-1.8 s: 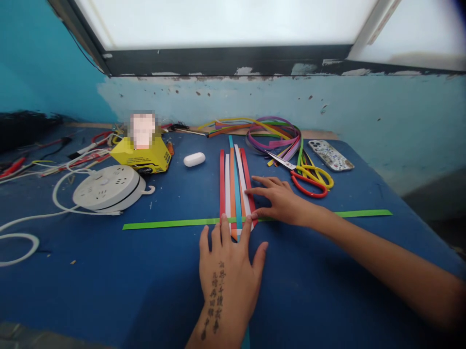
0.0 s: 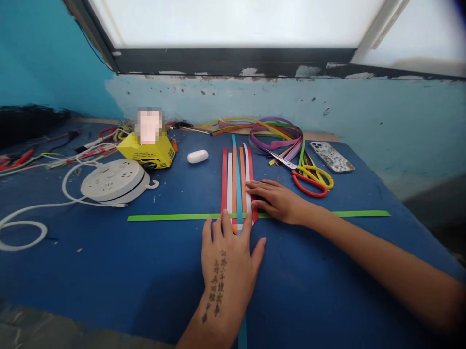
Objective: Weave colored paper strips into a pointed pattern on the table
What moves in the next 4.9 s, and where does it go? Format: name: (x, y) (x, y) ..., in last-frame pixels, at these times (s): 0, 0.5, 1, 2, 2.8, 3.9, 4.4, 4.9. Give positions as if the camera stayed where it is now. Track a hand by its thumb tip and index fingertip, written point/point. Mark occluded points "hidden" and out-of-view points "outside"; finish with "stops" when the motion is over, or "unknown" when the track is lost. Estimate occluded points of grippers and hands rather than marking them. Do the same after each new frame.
left hand: (259, 236)/(248, 213) (259, 237)/(248, 212) (260, 237)/(249, 213) (257, 235)/(247, 211) (257, 235)/(247, 211) (266, 243)/(250, 214) (266, 243)/(250, 213) (268, 246)/(251, 215)
right hand: (252, 202)/(243, 194) (249, 203)/(242, 192) (250, 202)/(243, 194) (250, 201)/(243, 195) (246, 198)/(241, 185) (245, 203)/(242, 183) (250, 207)/(241, 201) (247, 211)/(246, 210)

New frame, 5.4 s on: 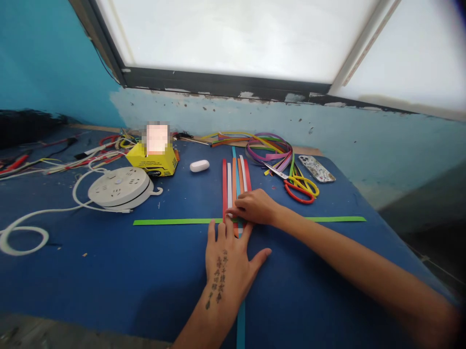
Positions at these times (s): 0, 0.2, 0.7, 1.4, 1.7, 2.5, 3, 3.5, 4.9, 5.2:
woven colored paper strips: (236, 196) (237, 210) (237, 211) (239, 202) (240, 203) (240, 203) (240, 200) (241, 202) (239, 210) (239, 210)
left hand: (266, 245)/(251, 219) (267, 247)/(251, 218) (265, 245)/(250, 218) (249, 235)/(254, 218) (246, 234)/(252, 217) (235, 236)/(251, 218) (226, 226)/(250, 218) (223, 229)/(249, 219) (257, 203)/(267, 201) (258, 206)/(259, 193)
right hand: (228, 209)/(240, 210) (220, 205)/(236, 203) (222, 198)/(232, 201) (255, 263)/(247, 252) (256, 262)/(246, 241) (245, 254)/(236, 238) (251, 250)/(235, 232) (249, 249)/(234, 230) (246, 248)/(232, 231) (241, 241)/(236, 225)

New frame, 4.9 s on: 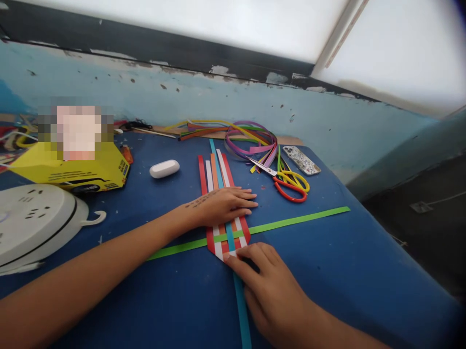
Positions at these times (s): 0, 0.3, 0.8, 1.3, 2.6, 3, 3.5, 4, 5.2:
left hand: (249, 214)/(260, 208) (250, 217)/(249, 200) (244, 210)/(238, 210) (244, 212)/(247, 205) (246, 211)/(243, 185) (246, 213)/(243, 188) (243, 208)/(240, 190) stops
right hand: (246, 284)/(224, 262) (237, 276)/(227, 254) (238, 275)/(227, 253) (237, 275)/(227, 253) (238, 277)/(227, 256) (238, 277)/(227, 255) (238, 277)/(226, 257) (239, 277)/(227, 255) (233, 256)/(237, 231)

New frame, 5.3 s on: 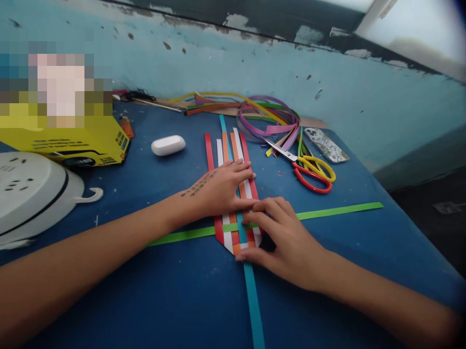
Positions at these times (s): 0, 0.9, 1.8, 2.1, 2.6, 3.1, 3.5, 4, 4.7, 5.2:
woven colored paper strips: (236, 221) (230, 224) (226, 225) (227, 225) (229, 224) (238, 223) stops
left hand: (256, 202)/(255, 177) (255, 201)/(255, 176) (259, 204)/(255, 178) (259, 205)/(255, 177) (254, 201)/(253, 177) (247, 192)/(253, 179) (252, 207)/(252, 177) (246, 199)/(250, 179) (252, 199)/(256, 178) (256, 204)/(253, 177)
right hand: (237, 256)/(243, 227) (239, 248)/(232, 229) (210, 261)/(232, 229) (208, 259)/(233, 231) (219, 247)/(233, 233) (112, 153)/(104, 116) (100, 134)/(83, 127) (54, 146)/(84, 116) (251, 185)/(243, 169) (280, 184)/(271, 183)

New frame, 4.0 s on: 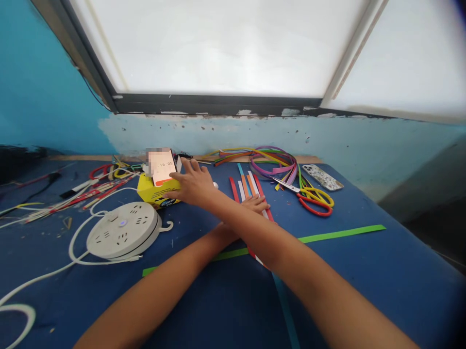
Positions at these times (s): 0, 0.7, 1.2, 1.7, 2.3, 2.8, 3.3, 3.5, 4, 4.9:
left hand: (267, 224)/(268, 207) (272, 222)/(272, 206) (276, 226)/(270, 206) (282, 216)/(282, 205) (275, 227)/(269, 207) (274, 225)/(270, 207) (267, 211)/(267, 202) (274, 223)/(272, 207) stops
right hand: (162, 195)/(172, 177) (271, 210)/(264, 201) (289, 209)/(284, 209) (194, 201)/(180, 185) (181, 188)/(172, 185) (166, 182)/(168, 185) (233, 199)/(221, 189) (286, 206)/(276, 202) (289, 208)/(279, 206) (282, 209)/(274, 206)

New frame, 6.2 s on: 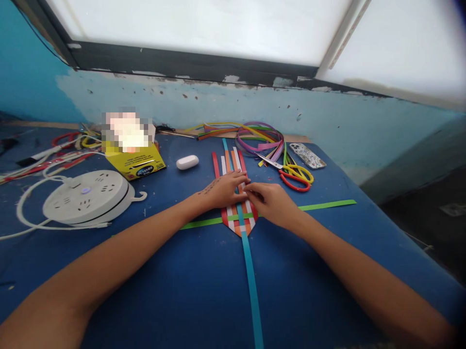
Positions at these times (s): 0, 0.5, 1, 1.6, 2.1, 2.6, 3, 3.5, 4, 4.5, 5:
woven colored paper strips: (239, 210) (235, 212) (234, 213) (231, 213) (232, 214) (231, 213) (232, 213) (230, 212) (229, 213) (230, 212) (234, 214)
right hand: (249, 195)/(244, 197) (244, 214)/(246, 218) (242, 219)/(243, 220) (248, 218)/(236, 217) (248, 221)/(237, 217) (248, 218)/(238, 219) (242, 216)/(240, 219) (228, 227)/(235, 221) (222, 229)/(233, 220) (236, 220)/(233, 223) (248, 214)/(235, 220)

